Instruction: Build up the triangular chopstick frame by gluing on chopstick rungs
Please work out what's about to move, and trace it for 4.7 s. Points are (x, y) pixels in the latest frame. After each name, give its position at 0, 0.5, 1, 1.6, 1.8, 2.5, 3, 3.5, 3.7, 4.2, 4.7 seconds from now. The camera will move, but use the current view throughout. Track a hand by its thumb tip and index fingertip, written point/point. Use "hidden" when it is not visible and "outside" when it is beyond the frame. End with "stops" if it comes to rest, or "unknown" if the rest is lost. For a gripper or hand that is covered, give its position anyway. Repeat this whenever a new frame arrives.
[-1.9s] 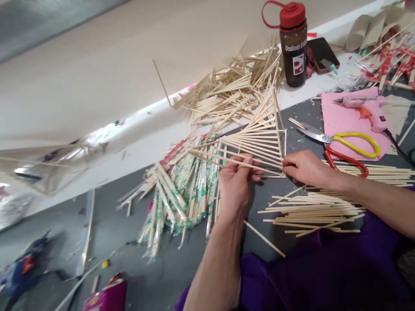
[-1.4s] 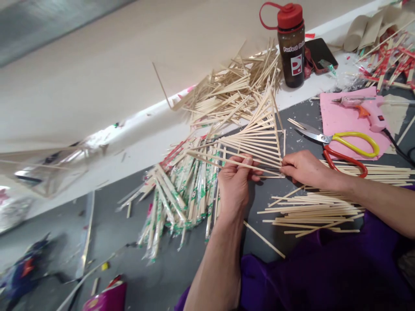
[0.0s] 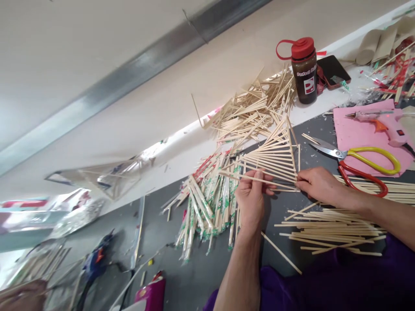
left hand: (261, 170)/(265, 173) (261, 170)/(263, 178) (261, 170)/(262, 177) (261, 170)/(262, 177) (260, 171)/(262, 177) (269, 180)/(268, 181) (223, 173)/(216, 165) (228, 163)/(234, 162) (226, 164)/(235, 163) (226, 165)/(234, 166) (226, 165)/(234, 167)

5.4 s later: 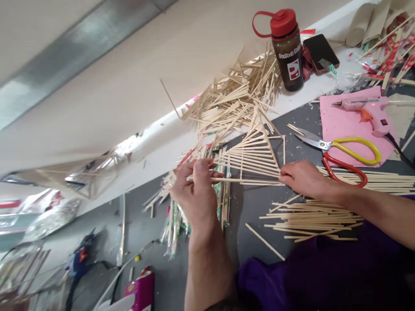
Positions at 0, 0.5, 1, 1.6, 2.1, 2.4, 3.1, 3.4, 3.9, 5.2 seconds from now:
triangular chopstick frame: (257, 152) (256, 155) (250, 163) (247, 169) (253, 164) (245, 164) (230, 169) (229, 166) (220, 169) (224, 169)
bare wooden chopstick: (239, 181) (238, 181) (235, 187) (229, 194) (237, 190) (231, 191) (213, 193) (213, 190) (206, 193) (206, 194)
left hand: (200, 162)/(211, 161) (199, 159)/(211, 161) (198, 157)/(208, 161) (194, 156)/(209, 160) (183, 155)/(208, 155) (180, 155)/(209, 156) (141, 160)/(185, 158) (144, 159)/(186, 158) (136, 160)/(177, 161) (135, 160)/(176, 162)
right hand: (283, 176)/(284, 183) (288, 177)/(282, 180) (293, 181)/(300, 189) (289, 163)/(285, 154) (292, 188)/(294, 194) (288, 207)/(292, 214) (287, 174)/(293, 172) (284, 169)/(286, 162) (347, 57)/(375, 5) (340, 99)/(346, 100)

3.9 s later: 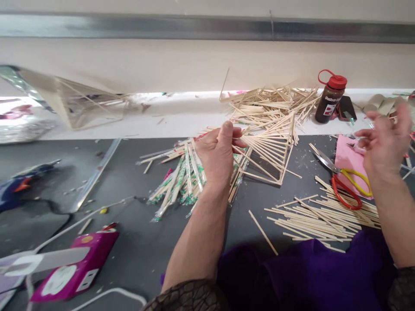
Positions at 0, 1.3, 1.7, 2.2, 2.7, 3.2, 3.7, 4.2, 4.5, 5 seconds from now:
triangular chopstick frame: (271, 151) (275, 152) (285, 157) (289, 153) stops
bare wooden chopstick: (254, 163) (258, 163) (274, 170) (281, 168) stops
bare wooden chopstick: hidden (373, 103) (323, 117) (323, 158) (274, 162) (267, 156) (295, 180) (312, 197) (313, 200) (317, 213)
left hand: (228, 120)/(240, 133) (231, 120)/(243, 133) (257, 134)/(261, 145) (272, 150)/(271, 149) (294, 166)/(287, 163) (285, 156)/(283, 159) (310, 184)/(306, 186) (323, 202)/(315, 207) (323, 203)/(315, 211) (335, 222)/(322, 224)
right hand: (375, 120)/(390, 105) (366, 139)/(369, 141) (335, 155)/(336, 157) (326, 161)/(327, 163) (310, 183)/(309, 189) (303, 184)/(307, 194) (323, 180)/(326, 187) (327, 164)/(320, 160) (323, 168)/(319, 169) (387, 100)/(386, 103)

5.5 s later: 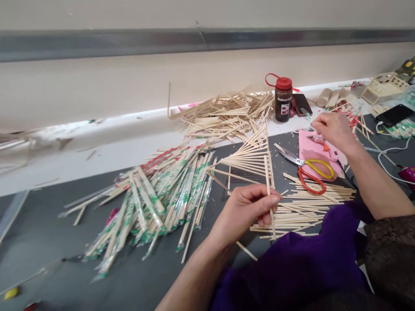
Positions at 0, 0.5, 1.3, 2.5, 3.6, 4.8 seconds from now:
bare wooden chopstick: (269, 197) (273, 195) (270, 194) (249, 188) (252, 189) (106, 176)
pink hot glue gun: (326, 145) (331, 144) hidden (279, 132) (280, 136) (282, 141)
left hand: (281, 198)/(277, 202) (284, 197)/(280, 202) (285, 191)/(281, 199) (250, 177)/(261, 179) (254, 177)/(263, 180) (136, 162)/(154, 151)
right hand: (315, 125)/(312, 131) (342, 146)/(340, 149) unknown

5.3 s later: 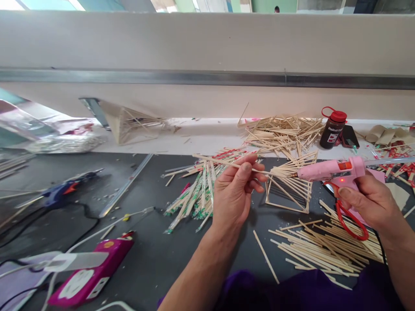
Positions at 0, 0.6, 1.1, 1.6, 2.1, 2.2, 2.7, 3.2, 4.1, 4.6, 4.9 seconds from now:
bare wooden chopstick: (235, 165) (236, 166) (237, 165) (237, 165) (249, 166) (254, 166) (269, 171) (270, 175) (301, 201) (302, 184) (290, 182)
pink hot glue gun: (338, 172) (335, 173) (335, 174) (339, 170) (387, 175) (385, 176) (376, 179) (368, 181) stops
left hand: (253, 163)/(255, 158) (252, 163)/(255, 159) (255, 163)/(257, 159) (252, 162)/(253, 158) (266, 163)/(263, 162) (271, 165)/(267, 164) (287, 174)/(279, 169) (287, 176)/(281, 172) (314, 210)/(309, 223) (258, 188)/(256, 176) (267, 190)/(262, 172)
right hand: (339, 190)/(336, 186) (337, 191)/(334, 186) (336, 190)/(330, 184) (340, 185)/(336, 181) (378, 177)/(384, 179) (375, 181)/(380, 184) unknown

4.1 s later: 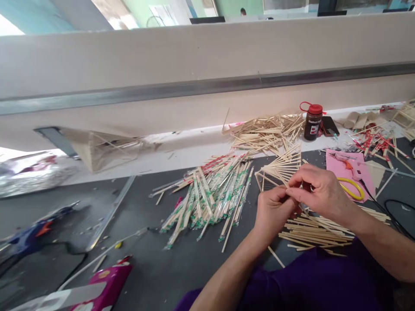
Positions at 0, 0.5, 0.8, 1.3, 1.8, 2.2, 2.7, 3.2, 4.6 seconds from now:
bare wooden chopstick: (288, 188) (288, 174) (278, 175) (273, 178) stops
left hand: (301, 194)/(298, 206) (248, 185)/(245, 175) (258, 186)/(251, 171) (258, 184)/(252, 173) (256, 183)/(251, 172) (255, 183)/(252, 172) (256, 184)/(253, 172) stops
right hand: (290, 189)/(291, 194) (296, 172)/(296, 180) (282, 176)/(284, 183) (275, 179)/(278, 184) stops

